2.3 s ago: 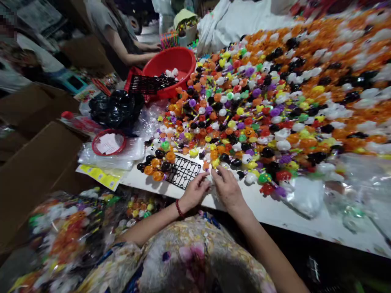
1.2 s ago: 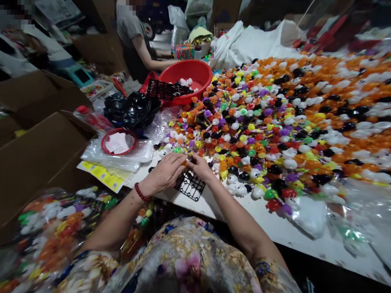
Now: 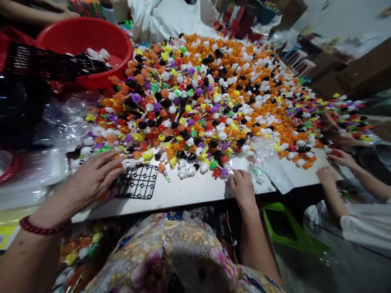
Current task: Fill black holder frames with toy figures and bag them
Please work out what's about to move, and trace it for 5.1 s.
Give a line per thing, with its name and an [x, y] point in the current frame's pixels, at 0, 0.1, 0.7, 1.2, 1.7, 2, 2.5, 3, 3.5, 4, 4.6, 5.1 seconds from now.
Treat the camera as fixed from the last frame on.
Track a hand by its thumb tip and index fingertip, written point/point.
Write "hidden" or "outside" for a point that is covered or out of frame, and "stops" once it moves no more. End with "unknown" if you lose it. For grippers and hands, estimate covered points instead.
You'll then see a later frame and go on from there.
small orange toy: [162, 168] [162, 168] [162, 168] [162, 168] [162, 168] [162, 168] [162, 168] [162, 168] [162, 168] [162, 168] [161, 181] [161, 192]
yellow pumpkin toy: hidden hidden hidden hidden hidden hidden hidden [146, 154] [152, 160] [154, 191] [148, 190] [152, 195]
left hand: [116, 171]/[126, 163] [115, 172]/[126, 166] [132, 209]/[143, 193] [126, 204]/[133, 190] [114, 171]/[124, 163] [114, 169]/[123, 161] [115, 169]/[124, 159] [119, 169]/[125, 162] [134, 193]/[143, 173] [157, 194]/[155, 188] [148, 187]/[151, 185] [153, 187]/[151, 194]
right hand: [231, 175]/[229, 169] [229, 175]/[227, 170] [192, 168]/[185, 162] [142, 162]/[134, 159] [129, 160]/[124, 161] [118, 156]/[113, 156] [146, 161]/[140, 161] [159, 157]/[157, 157] [149, 165]/[149, 156] [163, 188]/[155, 180] [167, 183]/[157, 175] [164, 194]/[156, 190]

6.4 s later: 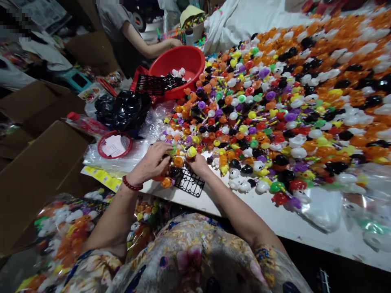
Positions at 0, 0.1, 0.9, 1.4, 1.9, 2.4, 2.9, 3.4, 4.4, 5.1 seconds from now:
black grid holder frame: [187, 178] [187, 180] [187, 180] [186, 180] [186, 181] [185, 175] [195, 174] stops
yellow pumpkin toy: [192, 152] [191, 152] [193, 153] [190, 151] [183, 153] [184, 150] stops
purple toy with yellow stem: [295, 203] [295, 203] [295, 203] [295, 203] [295, 203] [295, 203] [292, 201] [231, 216] [258, 198] [257, 197]
white skull toy: hidden hidden hidden hidden hidden [245, 188] [245, 188] [245, 188] [240, 184] [215, 190]
left hand: [169, 156]/[175, 152] [169, 158]/[174, 155] [173, 155]/[177, 155] [174, 154]/[174, 155] [176, 154]/[177, 154] [192, 209]/[200, 202] [206, 196]/[204, 181] [221, 212]/[233, 202] [240, 185]/[236, 181] [208, 205]/[206, 195]
right hand: [185, 160]/[185, 158] [186, 159]/[185, 158] [185, 159]/[185, 158] [186, 162]/[185, 159] [188, 165]/[181, 160] [196, 175]/[190, 166] [290, 203]/[289, 193] [231, 220]/[228, 205] [253, 204]/[259, 191] [217, 200]/[212, 200]

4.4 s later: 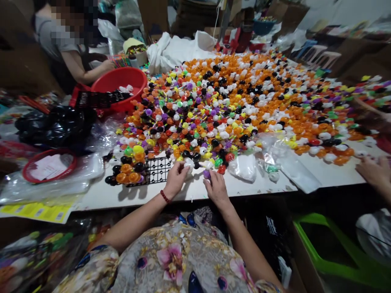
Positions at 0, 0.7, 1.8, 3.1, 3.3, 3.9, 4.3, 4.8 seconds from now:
purple toy with yellow stem: [206, 173] [205, 173] [205, 173] [215, 179] [225, 184] hidden hidden hidden
white skull toy: [189, 164] [169, 176] [148, 174] stops
left hand: [189, 166]/[188, 165] [164, 188]/[165, 184] [134, 180]/[140, 167] [213, 175]/[215, 176] [228, 170]/[222, 172] [225, 169]/[222, 168] [225, 167]/[219, 157] [209, 153]/[212, 150]
right hand: [205, 179]/[207, 168] [176, 186]/[172, 188] [155, 180]/[151, 180] [218, 182]/[215, 178] [226, 186]/[221, 178] [214, 185]/[209, 177] [216, 186]/[208, 176] [213, 182]/[212, 171]

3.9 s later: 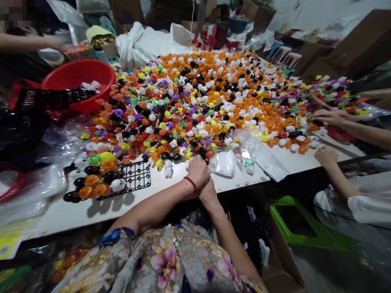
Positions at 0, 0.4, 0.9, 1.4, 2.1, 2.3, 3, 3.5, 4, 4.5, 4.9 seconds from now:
black grid holder frame: [131, 177] [131, 177] [131, 177] [131, 177] [126, 171] [130, 168] [130, 177] [130, 177] [126, 174] [127, 175] [125, 171]
red pumpkin toy: [210, 155] [210, 155] [210, 155] [210, 155] [210, 155] [210, 155] [210, 155] [185, 162] [132, 175] [128, 175] [124, 176]
left hand: [206, 168]/[203, 166] [205, 165]/[199, 156] [188, 153]/[192, 150] [165, 191]/[170, 179] [111, 188]/[121, 172] [116, 189]/[119, 170] [114, 189]/[120, 173] [112, 188]/[121, 176] [113, 188]/[121, 174] [118, 189]/[123, 170] [120, 191]/[123, 170]
right hand: [196, 183]/[192, 176] [198, 184]/[190, 176] [195, 181]/[193, 171] [170, 187]/[165, 179] [127, 180]/[115, 178] [125, 185]/[115, 183] [221, 153]/[216, 152] [175, 166]/[177, 162] [128, 183]/[126, 181] [129, 179]/[123, 182] [128, 187]/[121, 185]

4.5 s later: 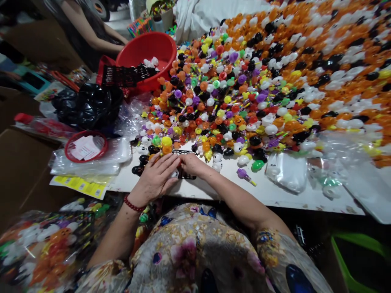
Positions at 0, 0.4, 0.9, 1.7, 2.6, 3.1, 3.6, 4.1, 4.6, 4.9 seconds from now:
small yellow toy: hidden hidden hidden [238, 167] [182, 153] hidden hidden hidden hidden hidden
green pumpkin toy: [257, 165] [257, 165] [257, 165] [257, 165] [257, 165] [257, 165] [249, 166] [240, 167] [239, 161] [238, 155]
black round toy: hidden hidden hidden hidden hidden hidden hidden [244, 155] [245, 150] [253, 140]
left hand: [176, 176]/[183, 160] [177, 178]/[184, 160] [190, 188]/[202, 176] [241, 169]/[237, 164] [171, 163]/[174, 152] [177, 170]/[181, 154] [174, 170]/[179, 155] stops
right hand: [179, 165]/[174, 166] [177, 171]/[171, 168] [243, 178]/[240, 170] [247, 181]/[242, 168] [183, 151]/[183, 153] [175, 164]/[164, 158] [257, 170]/[248, 160] [250, 171]/[241, 160] [239, 154]/[248, 152] [241, 154]/[246, 146]

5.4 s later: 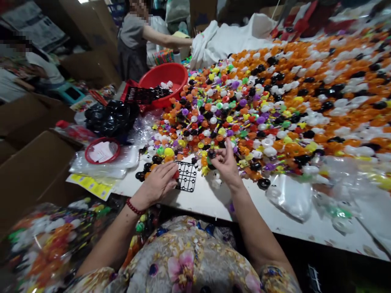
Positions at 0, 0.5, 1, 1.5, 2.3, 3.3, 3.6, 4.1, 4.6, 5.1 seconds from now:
purple toy with yellow stem: [232, 208] [232, 208] [232, 208] [232, 208] [232, 208] [232, 208] [232, 208] [226, 198] [233, 190] [236, 199]
green pumpkin toy: [211, 164] [177, 163] [178, 163] [186, 162] [186, 157] [179, 162] stops
black round toy: [211, 153] [182, 162] [182, 161] [179, 156] [179, 156] hidden hidden hidden hidden hidden
left hand: [173, 181]/[179, 167] [172, 182]/[180, 166] [172, 182]/[179, 164] [174, 182]/[180, 164] [175, 181]/[180, 163] [174, 180]/[179, 161] [174, 179]/[179, 162] [174, 180]/[179, 163] [194, 190]/[201, 176] [216, 191]/[222, 189]
right hand: [209, 159]/[215, 141] [179, 165]/[179, 161] [180, 164]/[179, 160] [184, 153]/[181, 148] [179, 167]/[180, 162] [182, 172]/[178, 167] [179, 172]/[175, 167] [227, 196]/[218, 186] [234, 195]/[231, 191] [231, 199]/[232, 190]

